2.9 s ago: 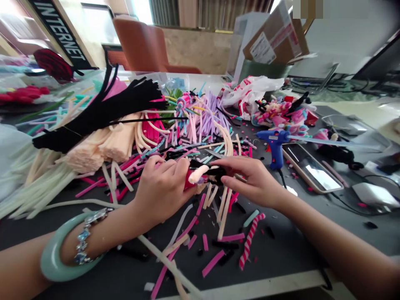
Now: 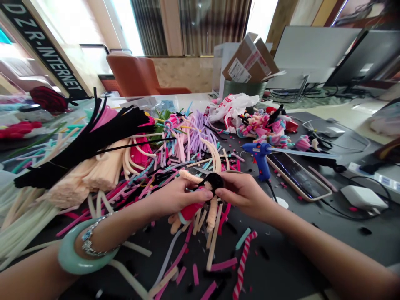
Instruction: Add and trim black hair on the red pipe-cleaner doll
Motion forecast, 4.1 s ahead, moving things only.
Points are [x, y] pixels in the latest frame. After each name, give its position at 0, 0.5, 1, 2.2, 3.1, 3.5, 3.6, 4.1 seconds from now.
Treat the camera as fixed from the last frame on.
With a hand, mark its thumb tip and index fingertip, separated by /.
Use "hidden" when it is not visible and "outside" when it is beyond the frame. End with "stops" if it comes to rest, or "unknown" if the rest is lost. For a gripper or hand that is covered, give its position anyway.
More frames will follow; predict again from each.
red pipe-cleaner doll with black hair: [196, 203] [196, 205] [196, 205] [177, 192] stops
scissors with beige handles: hidden hidden hidden [230, 175] [221, 179] stops
left hand: [213, 193]/[213, 195] [214, 191]/[210, 197] [211, 190]/[211, 193] [187, 174]/[186, 186] [184, 175]/[185, 185] stops
right hand: [214, 190]/[212, 191] [214, 190]/[212, 192] [212, 189]/[209, 190] [231, 179]/[237, 178] [223, 187]/[230, 179] [227, 185]/[229, 178] stops

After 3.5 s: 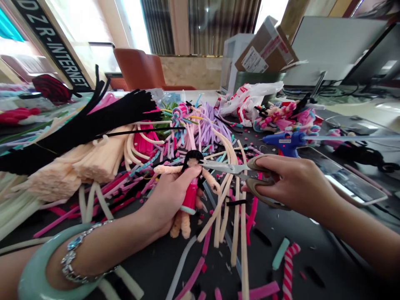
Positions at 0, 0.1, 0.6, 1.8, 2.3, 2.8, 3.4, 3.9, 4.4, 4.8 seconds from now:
right hand: [253, 180]/[254, 172] [254, 180]/[254, 172] [253, 179]/[254, 172] [258, 182]/[257, 176] [258, 182]/[265, 183] [260, 183]/[266, 184] [254, 186]/[257, 180] [257, 186]/[260, 180] [260, 183]/[258, 178] [260, 183]/[260, 179]

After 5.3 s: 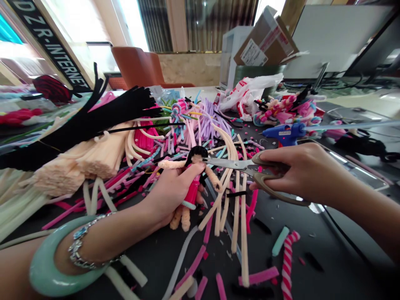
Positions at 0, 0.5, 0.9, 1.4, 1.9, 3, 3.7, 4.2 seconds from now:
scissors with beige handles: [254, 168] [254, 169] [256, 169] [259, 168] [257, 168] [262, 175] [270, 168] [275, 147]
right hand: [259, 176]/[265, 174] [260, 179]/[265, 175] [260, 179]/[266, 175] [267, 174]/[269, 171] [264, 175]/[272, 172] [256, 195]/[264, 193] [264, 192]/[290, 190] [258, 165]/[274, 161]

